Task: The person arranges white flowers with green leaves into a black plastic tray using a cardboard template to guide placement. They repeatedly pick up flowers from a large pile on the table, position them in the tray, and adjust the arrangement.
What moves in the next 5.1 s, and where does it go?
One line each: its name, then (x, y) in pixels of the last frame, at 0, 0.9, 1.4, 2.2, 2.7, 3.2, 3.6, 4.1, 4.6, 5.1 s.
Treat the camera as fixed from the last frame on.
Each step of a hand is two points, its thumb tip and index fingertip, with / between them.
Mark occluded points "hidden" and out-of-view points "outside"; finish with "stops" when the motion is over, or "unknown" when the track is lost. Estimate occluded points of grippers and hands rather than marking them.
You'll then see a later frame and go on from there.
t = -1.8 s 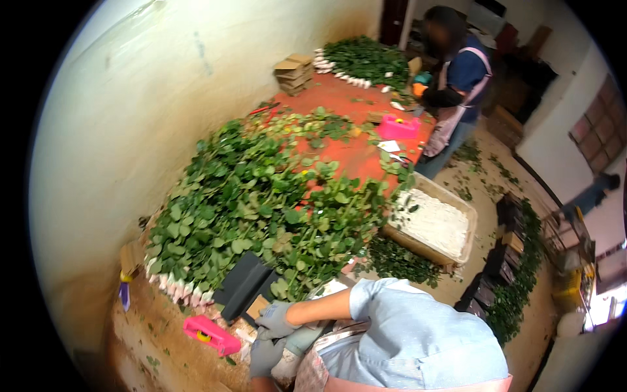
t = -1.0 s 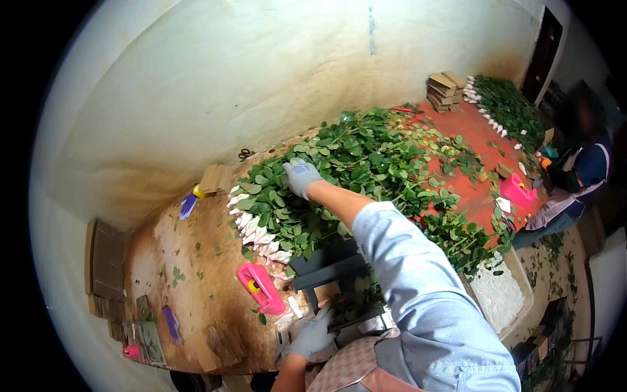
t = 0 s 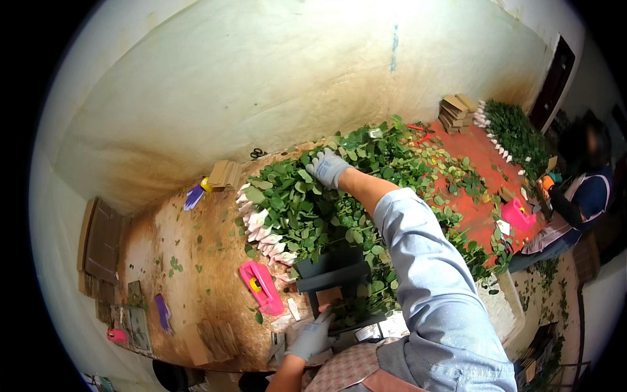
long-stemmed pale rose with leaves: (326, 168) (356, 135) (350, 142) (365, 172) (395, 279) (375, 287) (369, 284) stops
white mesh bud sleeve: (243, 190) (239, 147) (230, 197) (251, 196) (318, 306) (321, 299) stops
left hand: (335, 338)/(332, 316) (331, 337)/(333, 315) (330, 335)/(329, 313) (337, 336)/(332, 316) (338, 336)/(333, 315) (339, 336)/(333, 315) (339, 336)/(333, 314) (324, 314)/(319, 297) (313, 309)/(313, 304) (309, 312)/(307, 309)
right hand: (317, 172)/(314, 168) (314, 142)/(307, 131) (322, 152)/(322, 138) (348, 180)/(343, 174) (406, 278)/(399, 273) (381, 286)/(380, 282) (329, 298)/(329, 290) (335, 297)/(330, 291) stops

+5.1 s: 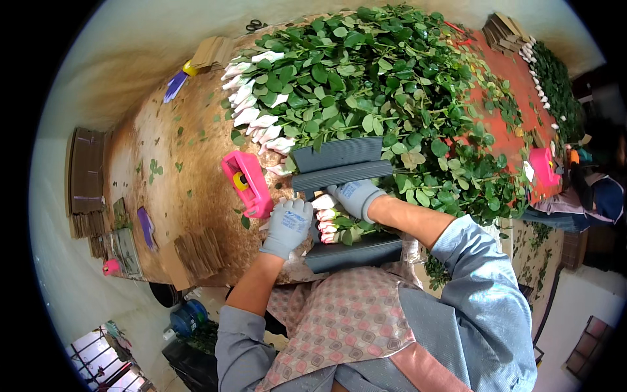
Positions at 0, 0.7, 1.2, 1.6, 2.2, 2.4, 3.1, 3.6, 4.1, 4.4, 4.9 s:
black corrugated wrapper tray: (345, 204) (345, 204) (345, 204) (345, 204) (345, 204) (345, 204) (345, 204) (345, 204) (343, 204) (334, 191) (343, 189)
white mesh bud sleeve: (322, 202) (254, 291) (248, 342) hidden hidden hidden hidden hidden hidden hidden hidden
bunch of empty white bud sleeves: (282, 218) (282, 218) (282, 218) (282, 218) (280, 222) (291, 202) (208, 315) hidden hidden hidden hidden
left hand: (305, 216)/(303, 212) (249, 305)/(246, 302) (246, 350)/(243, 353) (284, 244)/(270, 231) (283, 230)/(278, 225) (294, 210)/(290, 204) (220, 318)/(215, 316) (239, 270)/(234, 262) (328, 251)/(327, 215) (316, 242)/(317, 201) (325, 245)/(328, 212)
right hand: (340, 197)/(336, 191) (331, 201)/(337, 190) (334, 201)/(329, 189) (331, 195)/(335, 189) (339, 199)/(330, 189) (336, 199)/(330, 191) (325, 204)/(331, 193) (320, 202)/(318, 200) (311, 203)/(307, 192) (313, 202)/(308, 193) (316, 204)/(311, 198)

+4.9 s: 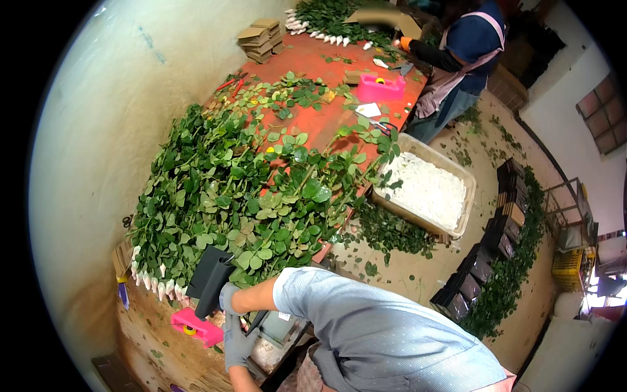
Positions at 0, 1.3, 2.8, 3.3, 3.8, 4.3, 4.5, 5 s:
long-stemmed pale rose with leaves: hidden hidden hidden hidden hidden (164, 199) (164, 199) (185, 195)
left hand: (257, 332)/(238, 311) (246, 324)/(226, 303) (263, 324)/(255, 319) (269, 321)/(256, 317) (269, 328)/(247, 310) stops
right hand: (241, 308)/(237, 306) (340, 353)/(332, 349) (233, 314)/(220, 308) (240, 307)/(234, 298) (201, 282)/(193, 276) (223, 235)/(220, 227) (167, 222)/(163, 214) (179, 208)/(179, 205)

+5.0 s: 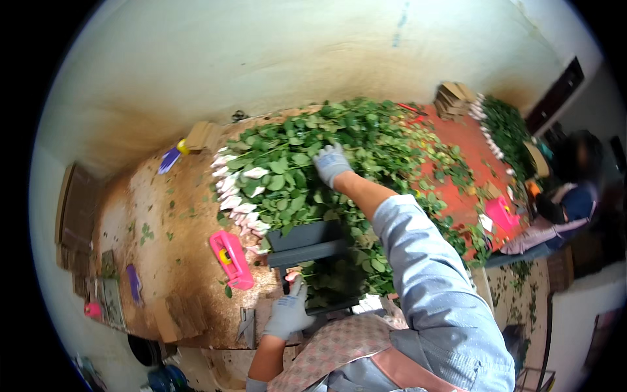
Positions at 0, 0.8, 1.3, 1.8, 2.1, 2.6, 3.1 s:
long-stemmed pale rose with leaves: (331, 157) (370, 217) (360, 246) (344, 266) (348, 267) (350, 265) (352, 257)
left hand: (315, 317)/(303, 286) (316, 314)/(303, 284) (315, 314)/(304, 282) (316, 314)/(303, 285) (299, 293)/(290, 270) (286, 273)/(284, 268) (278, 286)/(277, 281)
right hand: (321, 162)/(320, 158) (386, 217)/(377, 208) (367, 251)/(363, 239) (299, 271)/(303, 264) (303, 269)/(305, 261) (308, 266)/(308, 260) (312, 262)/(310, 258)

